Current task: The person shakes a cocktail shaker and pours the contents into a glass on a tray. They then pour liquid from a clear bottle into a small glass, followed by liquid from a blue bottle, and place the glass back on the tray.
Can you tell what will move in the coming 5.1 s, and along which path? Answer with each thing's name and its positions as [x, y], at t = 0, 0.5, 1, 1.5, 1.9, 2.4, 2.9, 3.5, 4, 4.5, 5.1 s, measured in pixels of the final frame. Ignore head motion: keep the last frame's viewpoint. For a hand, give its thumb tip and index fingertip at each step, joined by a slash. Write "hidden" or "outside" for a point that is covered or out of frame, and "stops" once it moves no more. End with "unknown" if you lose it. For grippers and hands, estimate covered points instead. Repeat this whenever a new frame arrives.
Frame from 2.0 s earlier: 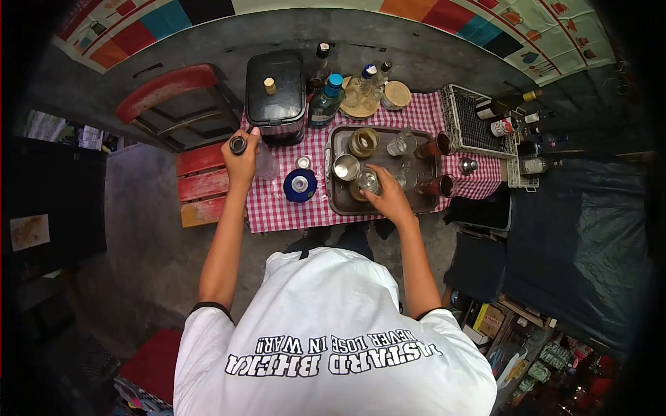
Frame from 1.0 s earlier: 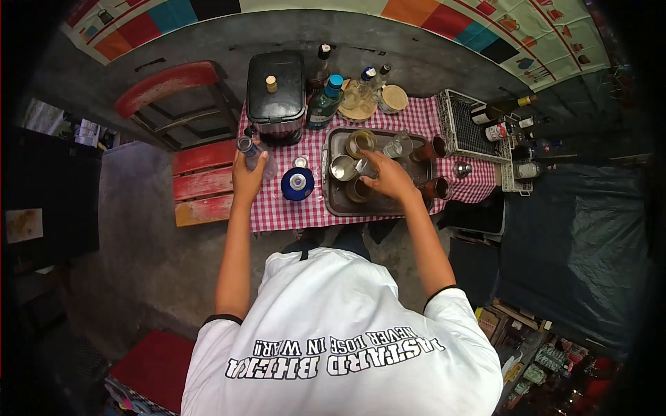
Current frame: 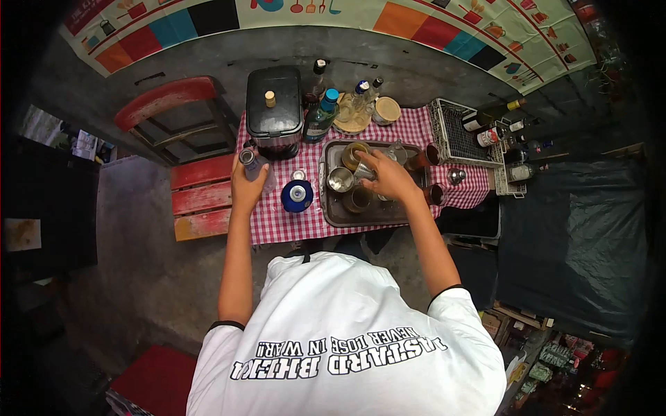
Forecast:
frosted clear bottle with blue neck: [261, 174] [264, 170] [257, 192] [405, 215] [429, 201] [433, 203] [435, 208] [432, 206] stops
small clear glass: [364, 171] [373, 191] [397, 187] [476, 201] [489, 211] [487, 214] [485, 216] [482, 215] stops
left hand: [265, 164]/[255, 150] [259, 146]/[255, 161] [262, 150]/[245, 171] [458, 220]/[448, 208] [468, 219]/[459, 207] [470, 220]/[456, 212] [470, 222]/[458, 215] [466, 220]/[456, 212] [465, 221]/[455, 213] unknown
right hand: [364, 181]/[358, 150] [365, 199]/[372, 168] [389, 200]/[397, 166] [467, 222]/[476, 182] [481, 226]/[492, 197] [482, 227]/[490, 202] [481, 228]/[486, 205] [476, 225]/[484, 203] stops

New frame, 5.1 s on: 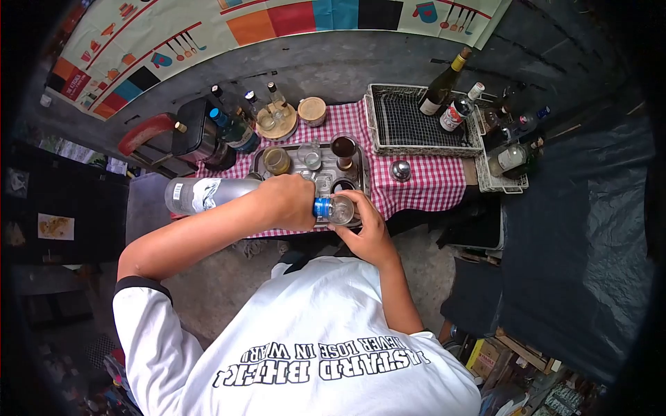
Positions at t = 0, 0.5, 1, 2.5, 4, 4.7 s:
frosted clear bottle with blue neck: [219, 193] [198, 188] [127, 181] [177, 176] [179, 176] [170, 178]
small clear glass: [340, 210] [310, 201] [220, 186] [248, 184] [243, 178] [242, 167]
left hand: [302, 219]/[294, 210] [274, 211]/[265, 203] [177, 183]/[179, 175] [178, 162]/[174, 170] [180, 170]/[179, 165] [166, 160]/[168, 161]
right hand: [333, 225]/[338, 194] [303, 219]/[306, 185] [213, 208]/[215, 168] [245, 193]/[249, 171] [240, 186]/[243, 165] [237, 179]/[243, 156]

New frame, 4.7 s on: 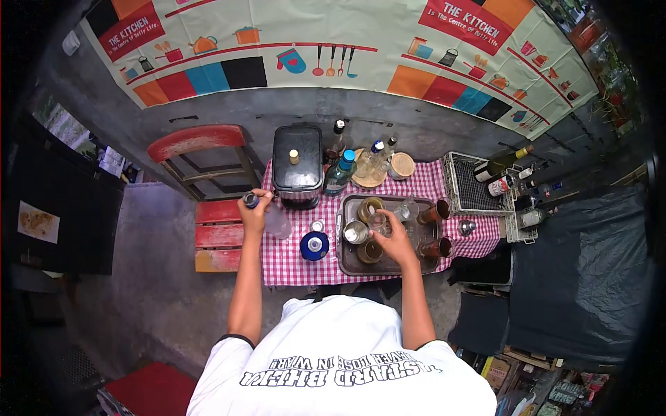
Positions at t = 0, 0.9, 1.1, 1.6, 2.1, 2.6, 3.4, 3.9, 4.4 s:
frosted clear bottle with blue neck: [273, 217] [415, 302] [413, 317] [444, 290] [446, 284] [438, 281] [431, 273] [407, 267] [376, 260]
small clear glass: [379, 222] [455, 245] [483, 257] [504, 263] [507, 267] [498, 266] [483, 262] [473, 262] [455, 261]
left hand: [268, 194]/[269, 195] [445, 271]/[417, 288] [474, 268]/[457, 272] [487, 265]/[476, 264] [485, 268]/[475, 265] [477, 273]/[468, 269] [471, 271]/[461, 267] [457, 269]/[444, 264] [438, 267]/[423, 262]
right hand: [371, 233]/[379, 211] [450, 266]/[451, 228] [477, 276]/[478, 240] [500, 279]/[505, 246] [501, 282]/[508, 251] [491, 280]/[499, 254] [478, 275]/[484, 251] [467, 274]/[474, 250] [449, 274]/[456, 249]

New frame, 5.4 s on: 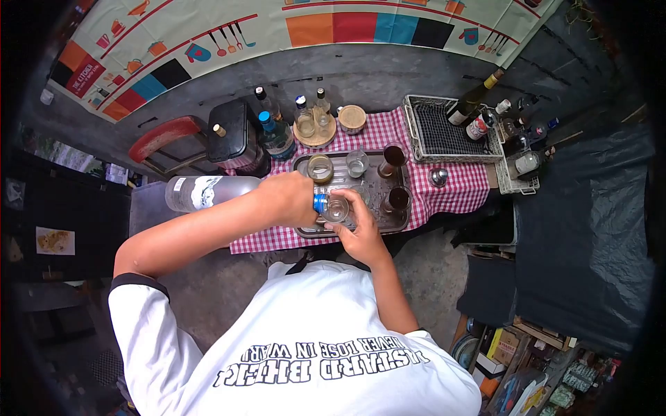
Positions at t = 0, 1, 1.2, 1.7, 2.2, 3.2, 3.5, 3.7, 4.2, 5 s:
frosted clear bottle with blue neck: [219, 191] [207, 190] [206, 190] [206, 190] [203, 190] [188, 191] [175, 186] [196, 175] [196, 187] [219, 186]
small clear glass: [335, 209] [317, 211] [318, 211] [318, 209] [312, 209] [291, 200] [285, 188] [295, 186] [298, 190] [302, 190]
left hand: [307, 214]/[297, 206] [289, 214]/[281, 208] [290, 214]/[282, 208] [292, 214]/[281, 206] [287, 212]/[275, 208] [267, 206]/[254, 201] [238, 183]/[228, 183] [210, 174]/[204, 177] [193, 158]/[194, 172] [214, 167]/[211, 180]
right hand: [328, 226]/[334, 194] [310, 228]/[316, 196] [311, 227]/[317, 196] [311, 226]/[316, 195] [306, 225]/[311, 194] [283, 215]/[288, 183] [274, 208]/[282, 169] [284, 205]/[293, 169] [291, 204]/[299, 175] [300, 201]/[302, 178]

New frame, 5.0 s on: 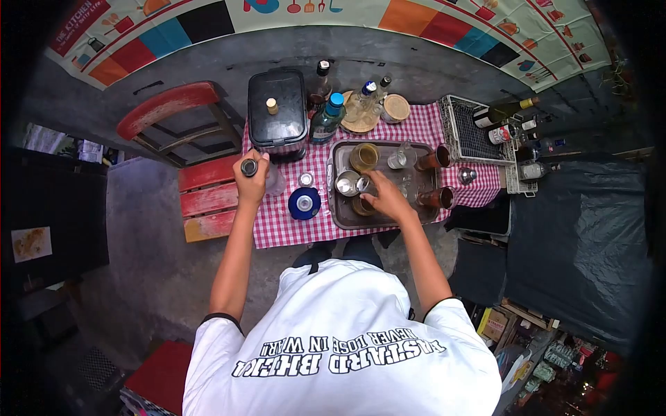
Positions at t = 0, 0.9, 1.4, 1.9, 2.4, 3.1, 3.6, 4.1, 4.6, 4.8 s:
small clear glass: [365, 185] [361, 182] [363, 185] [358, 215] [363, 223] [369, 226] [392, 209] [464, 196] [514, 200] [525, 204]
dark blue bottle: [304, 203] [304, 203] [304, 203] [304, 203] [304, 202] [307, 199] [334, 211] [446, 213] [492, 219] [512, 218]
left hand: [267, 154]/[261, 170] [271, 165]/[258, 156] [266, 214]/[247, 194] [309, 226]/[289, 199] [309, 221]/[299, 192] [317, 214]/[302, 194] [345, 224]/[314, 199] [423, 227]/[409, 188] [457, 235]/[453, 196] [469, 233]/[472, 190]
right hand: [363, 197]/[365, 172] [359, 192]/[360, 168] [360, 194]/[362, 170] [353, 225]/[357, 200] [358, 235]/[361, 210] [366, 237]/[367, 214] [387, 222]/[388, 195] [456, 213]/[462, 178] [508, 216]/[511, 186] [519, 221]/[523, 189]

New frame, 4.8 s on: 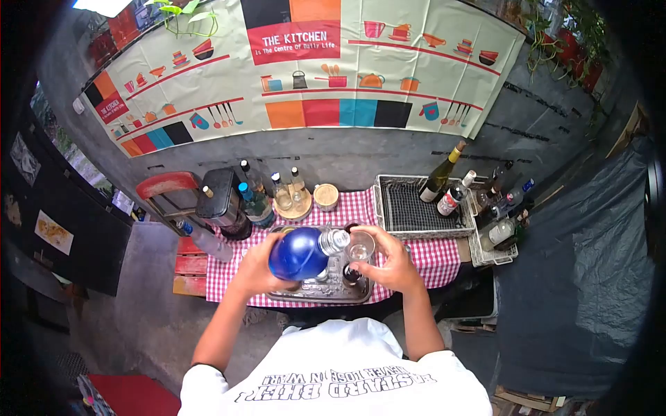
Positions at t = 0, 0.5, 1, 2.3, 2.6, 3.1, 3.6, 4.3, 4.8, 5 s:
small clear glass: [360, 248] [382, 252] [385, 253] [375, 265] [373, 267] [369, 270] [369, 271] [348, 265] [335, 260] [318, 258]
dark blue bottle: [302, 254] [321, 250] [323, 250] [313, 258] [311, 259] [308, 262] [309, 262] [301, 254] [269, 247] [251, 242]
left hand: [297, 281]/[288, 237] [298, 275]/[300, 228] [295, 273]/[299, 228] [278, 275]/[288, 230] [275, 275]/[287, 231] [270, 277]/[283, 233] [271, 278]/[284, 233] [265, 268]/[278, 227] [240, 261]/[253, 220] [222, 262]/[238, 218]
right hand: [351, 268]/[354, 231] [372, 273]/[377, 235] [376, 274]/[380, 237] [366, 288]/[371, 250] [363, 290]/[369, 252] stops

